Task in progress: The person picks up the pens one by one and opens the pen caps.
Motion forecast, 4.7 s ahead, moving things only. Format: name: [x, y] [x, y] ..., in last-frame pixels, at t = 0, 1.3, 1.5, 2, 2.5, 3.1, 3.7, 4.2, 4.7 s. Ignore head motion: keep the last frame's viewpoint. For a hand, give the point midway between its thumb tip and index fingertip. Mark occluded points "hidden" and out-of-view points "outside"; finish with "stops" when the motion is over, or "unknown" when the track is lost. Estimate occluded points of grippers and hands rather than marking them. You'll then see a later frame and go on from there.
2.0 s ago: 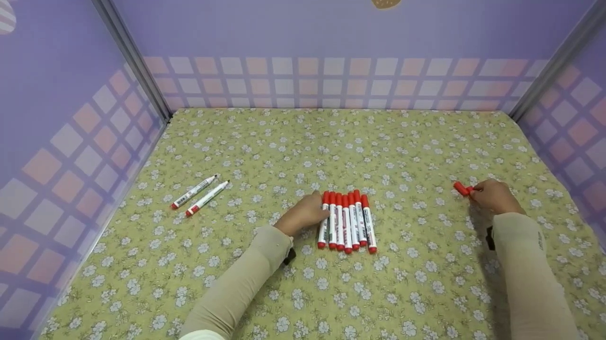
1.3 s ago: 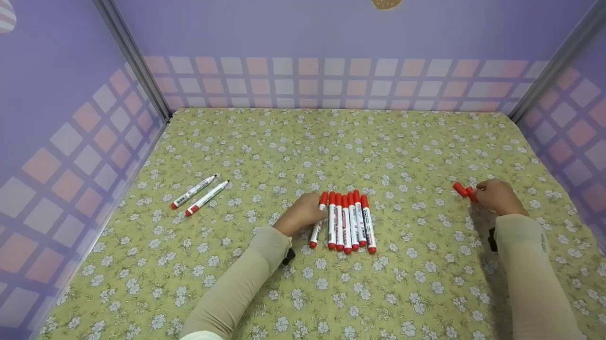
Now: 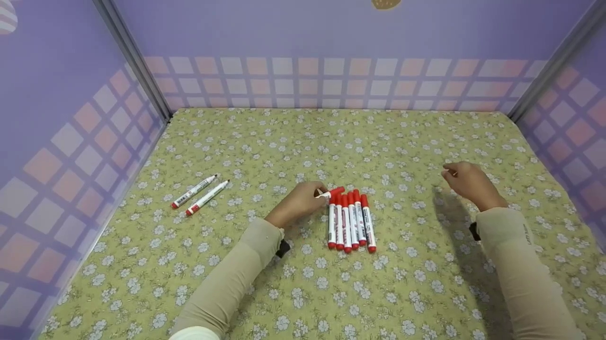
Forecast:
white marker with red end: [316, 199] [328, 197] [327, 196] [328, 197] [330, 200] [330, 200] [330, 201] [328, 200] [318, 197]
red marker cap: [336, 192] [352, 195] [350, 196] [349, 197] [349, 199] [349, 198] [348, 198] [349, 198] hidden
left hand: [325, 193] [342, 193] [344, 192] [343, 193] [343, 196] [342, 198] [341, 200] [341, 197] [328, 195]
right hand: [436, 166] [353, 193] [346, 198] [343, 197] [347, 198] stops

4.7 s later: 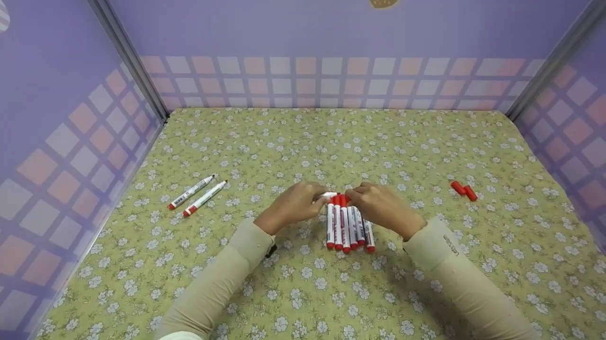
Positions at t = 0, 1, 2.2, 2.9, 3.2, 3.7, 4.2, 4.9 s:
white marker with red end: [316, 197] [263, 184] [202, 183] [199, 188] [201, 191] [203, 195] [205, 195] [196, 201]
left hand: [327, 195] [273, 178] [211, 171] [203, 180] [204, 183] [205, 183] [209, 179] [241, 182]
right hand: [347, 197] [347, 198] [349, 201] [350, 206] [351, 206] [351, 207] [354, 205] [380, 183]

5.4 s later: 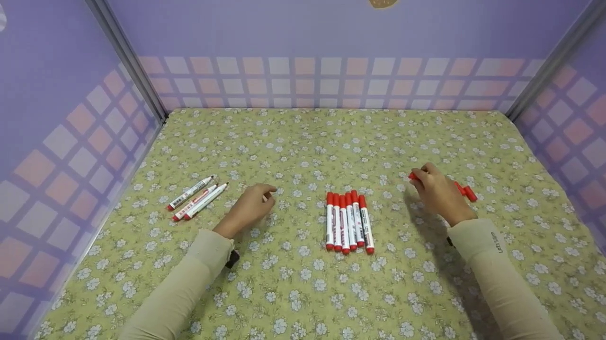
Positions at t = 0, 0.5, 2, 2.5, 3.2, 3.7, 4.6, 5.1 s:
red marker cap: [414, 177] [441, 173] [478, 186] [476, 192] stops
white marker with red end: [329, 223] [329, 223] [329, 223] [329, 223] [327, 222] [326, 221] [321, 210] [326, 196]
red marker cap: [329, 198] [329, 198] [329, 198] [329, 198] [329, 197] [330, 197] [339, 187] [347, 190]
left hand: [274, 190] [302, 194] [331, 204] [332, 207] [329, 208] [328, 204] [330, 193] [335, 189]
right hand: [407, 175] [433, 171] [469, 185] [472, 189] [470, 191] [473, 184] [435, 171] [389, 179]

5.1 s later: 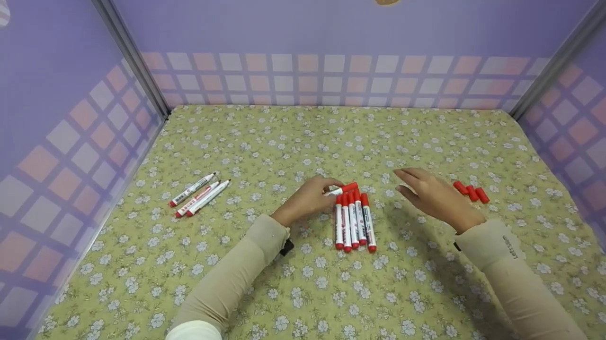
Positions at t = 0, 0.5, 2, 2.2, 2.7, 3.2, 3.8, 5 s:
white marker with red end: [329, 194] [330, 197] [337, 204] [338, 204] [334, 202] [316, 198] [278, 182] [218, 178]
red marker cap: [349, 188] [355, 193] [354, 198] [354, 199] [356, 197] hidden hidden hidden
left hand: [338, 187] [346, 191] [348, 198] [348, 199] [346, 198] [326, 193] [286, 177] [224, 172]
right hand: [392, 177] [362, 189] [350, 197] [349, 197] [350, 195] [353, 199] [356, 203] [357, 206]

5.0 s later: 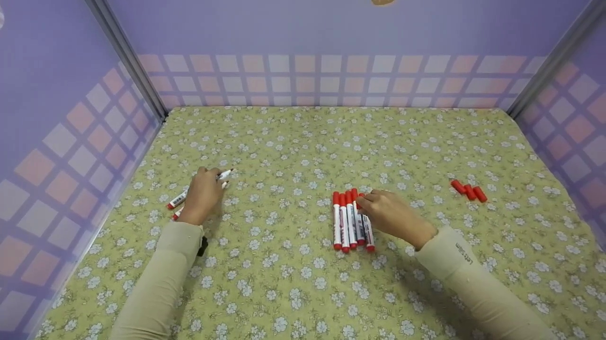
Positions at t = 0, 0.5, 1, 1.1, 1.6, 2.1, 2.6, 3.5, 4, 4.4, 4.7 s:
white marker with red end: [214, 180] [197, 189] [195, 188] [196, 187] [198, 191] [191, 201] stops
red marker cap: hidden hidden hidden hidden hidden hidden [395, 185] [455, 176] [478, 178] [487, 185] [488, 191]
left hand: [222, 174] [207, 177] [202, 182] [202, 182] [201, 183] [218, 180] [255, 180] [317, 193] [331, 197] [335, 204] [334, 204]
right hand: [355, 207] [358, 209] [356, 211] [356, 210] [356, 209] [361, 199] [388, 185] [447, 173] [468, 175] [481, 181] [485, 189]

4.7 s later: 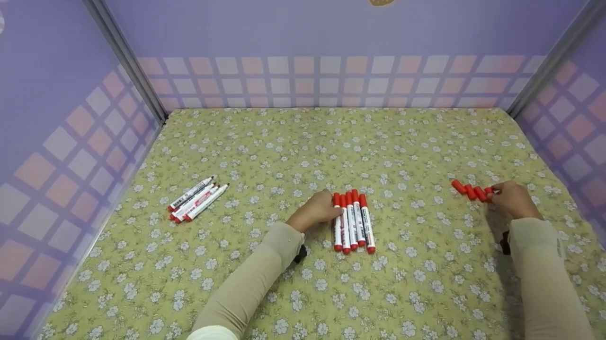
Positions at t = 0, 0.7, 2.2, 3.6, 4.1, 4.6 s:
white marker with red cap: [337, 222] [334, 222] [326, 207] [335, 198] [336, 201] [338, 204]
left hand: [335, 205] [333, 207] [334, 194] [347, 193] [347, 199] [344, 203]
right hand: [486, 188] [487, 189] [446, 167] [349, 196] stops

